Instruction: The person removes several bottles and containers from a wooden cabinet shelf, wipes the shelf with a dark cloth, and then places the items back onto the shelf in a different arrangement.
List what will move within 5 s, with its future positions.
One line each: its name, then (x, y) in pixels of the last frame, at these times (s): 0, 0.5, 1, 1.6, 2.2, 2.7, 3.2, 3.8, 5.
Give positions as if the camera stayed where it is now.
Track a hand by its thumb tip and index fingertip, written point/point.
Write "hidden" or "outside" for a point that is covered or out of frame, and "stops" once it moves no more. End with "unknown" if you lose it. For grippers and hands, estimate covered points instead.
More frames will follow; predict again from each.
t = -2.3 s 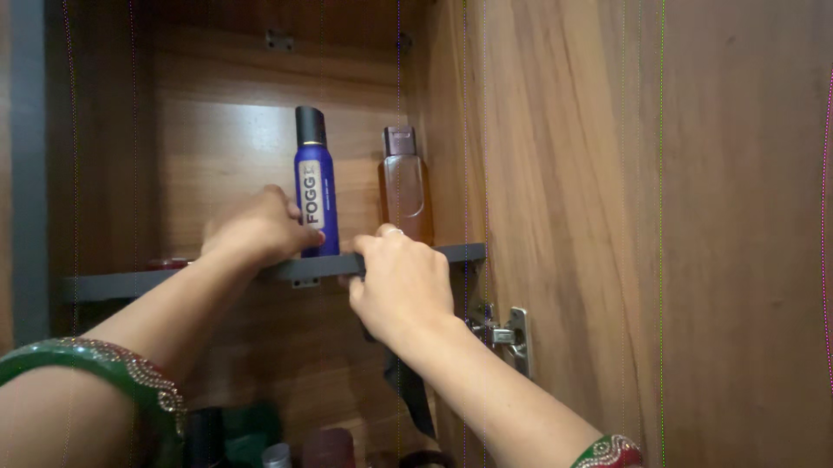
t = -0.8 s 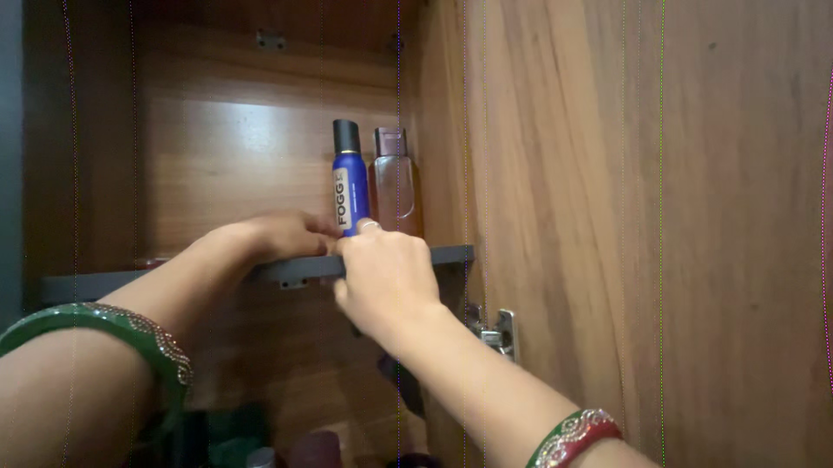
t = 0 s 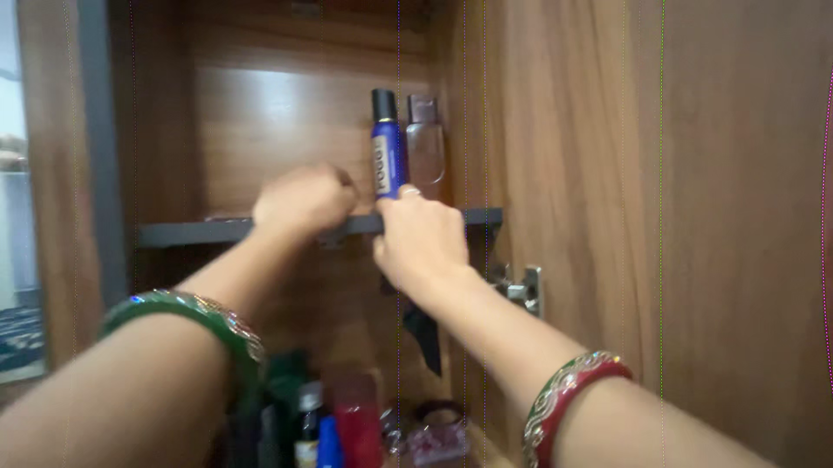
small blue bottle: (331, 445) (331, 445) (331, 445) hidden hidden hidden (346, 393) (398, 379) (390, 399)
dark cloth: (419, 328) (405, 456) outside outside outside outside outside outside outside
left hand: (345, 196)/(346, 195) (354, 318)/(356, 302) (333, 406)/(339, 386) (376, 426)/(372, 418) (368, 444)/(369, 429) outside/(341, 445) (354, 421)/(344, 398) (291, 405)/(274, 376) (271, 441)/(217, 432)
right hand: (388, 234)/(386, 219) (364, 339)/(365, 312) (351, 443)/(385, 381) (358, 463)/(380, 409) (374, 440)/(394, 411) (374, 435)/(381, 425) (367, 450)/(363, 429) (380, 435)/(394, 422) (365, 454)/(382, 437)

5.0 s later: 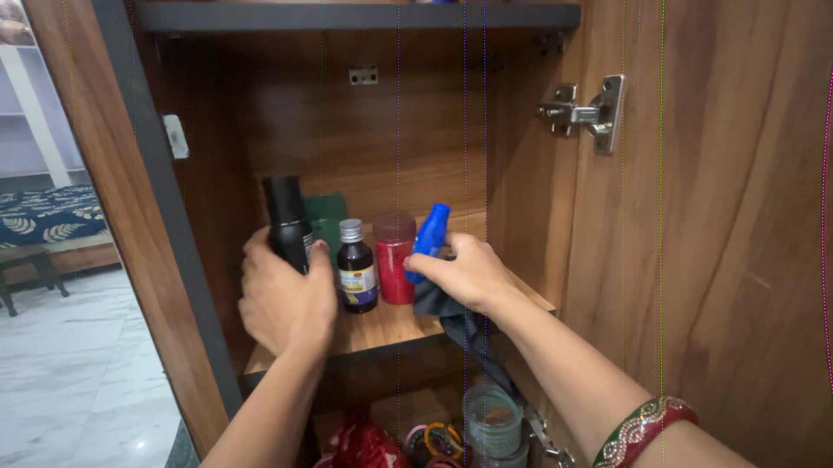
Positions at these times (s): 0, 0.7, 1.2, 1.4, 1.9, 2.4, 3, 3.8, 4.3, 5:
black spray can: (290, 247) (320, 170) (424, 84) (409, 63) outside outside outside outside outside outside
small blue bottle: (428, 242) (432, 209) (462, 160) (479, 110) outside outside outside outside outside outside
dark cloth: (450, 315) (456, 296) (496, 271) (510, 240) (517, 97) outside (446, 14) outside outside outside
left hand: (318, 246)/(266, 235) (348, 171)/(299, 161) (459, 88)/(390, 44) (444, 51)/(371, 34) outside outside outside outside outside outside
right hand: (410, 262)/(425, 256) (414, 226)/(424, 229) (439, 177)/(449, 177) (453, 132)/(460, 133) outside outside outside outside outside outside

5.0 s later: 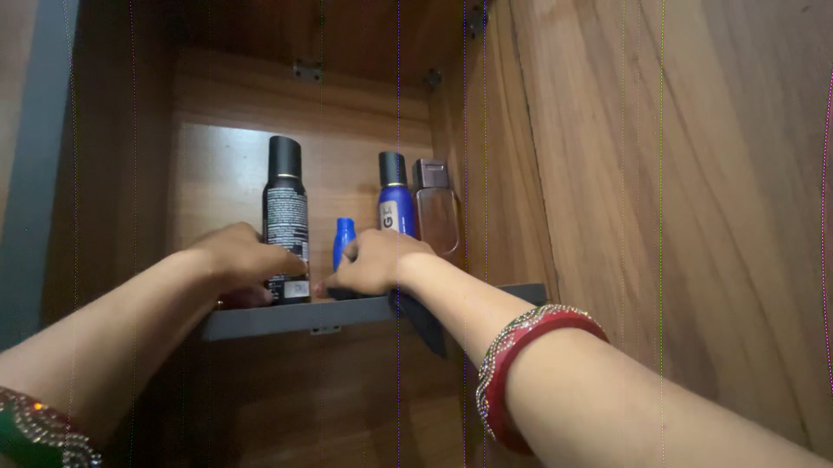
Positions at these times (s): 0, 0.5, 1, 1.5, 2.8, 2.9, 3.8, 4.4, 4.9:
black spray can: (285, 221) (295, 220) (304, 219) (306, 218) (315, 220) (316, 221) (339, 228) (339, 231) (336, 249)
small blue bottle: (342, 247) (348, 234) (352, 233) (360, 236) (370, 238) (370, 239) (373, 241) (368, 244) (368, 291)
dark cloth: (419, 320) (427, 320) (428, 318) (425, 317) (423, 319) (424, 320) (423, 322) (418, 324) (397, 428)
left hand: (299, 268)/(278, 276) (305, 269)/(284, 271) (313, 274)/(284, 282) (316, 273)/(290, 274) (304, 269)/(294, 251) (307, 257)/(297, 240) (320, 296)/(326, 279) (315, 295)/(320, 286) (307, 315)/(304, 325)
right hand: (319, 291)/(353, 281) (330, 281)/(334, 279) (323, 294)/(335, 280) (338, 282)/(353, 272) (354, 274)/(378, 268) (355, 274)/(379, 268) (354, 280)/(381, 269) (354, 272)/(382, 264) (343, 299)/(351, 298)

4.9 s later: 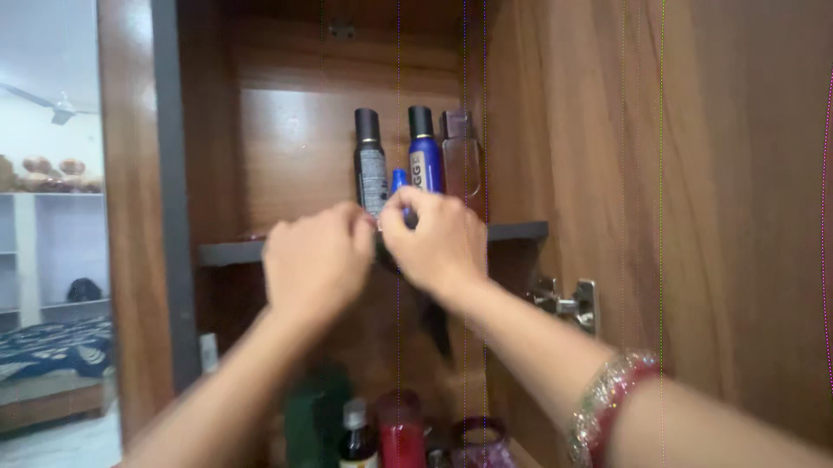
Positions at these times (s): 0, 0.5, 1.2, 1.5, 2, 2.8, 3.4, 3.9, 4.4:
dark cloth: (429, 312) (434, 366) (316, 375) (357, 392) (361, 405) (378, 426) (401, 403) (419, 387) (416, 375)
red bottle with translucent cap: (401, 432) (401, 432) (401, 432) (401, 432) (402, 457) (414, 458) (444, 391) (445, 370) (445, 374)
left hand: (359, 226)/(356, 235) (448, 339)/(439, 314) (290, 342)/(297, 333) (339, 345)/(331, 347) (345, 365)/(343, 359) (371, 376)/(360, 369) (410, 343)/(372, 339) (434, 333)/(394, 324) (428, 328)/(385, 319)
right hand: (389, 213)/(394, 214) (438, 333)/(411, 342) (429, 369)/(452, 353) (404, 425)/(441, 383) (405, 462)/(425, 400) outside/(433, 428) (425, 409)/(437, 346) (434, 395)/(443, 329) (429, 413)/(439, 337)

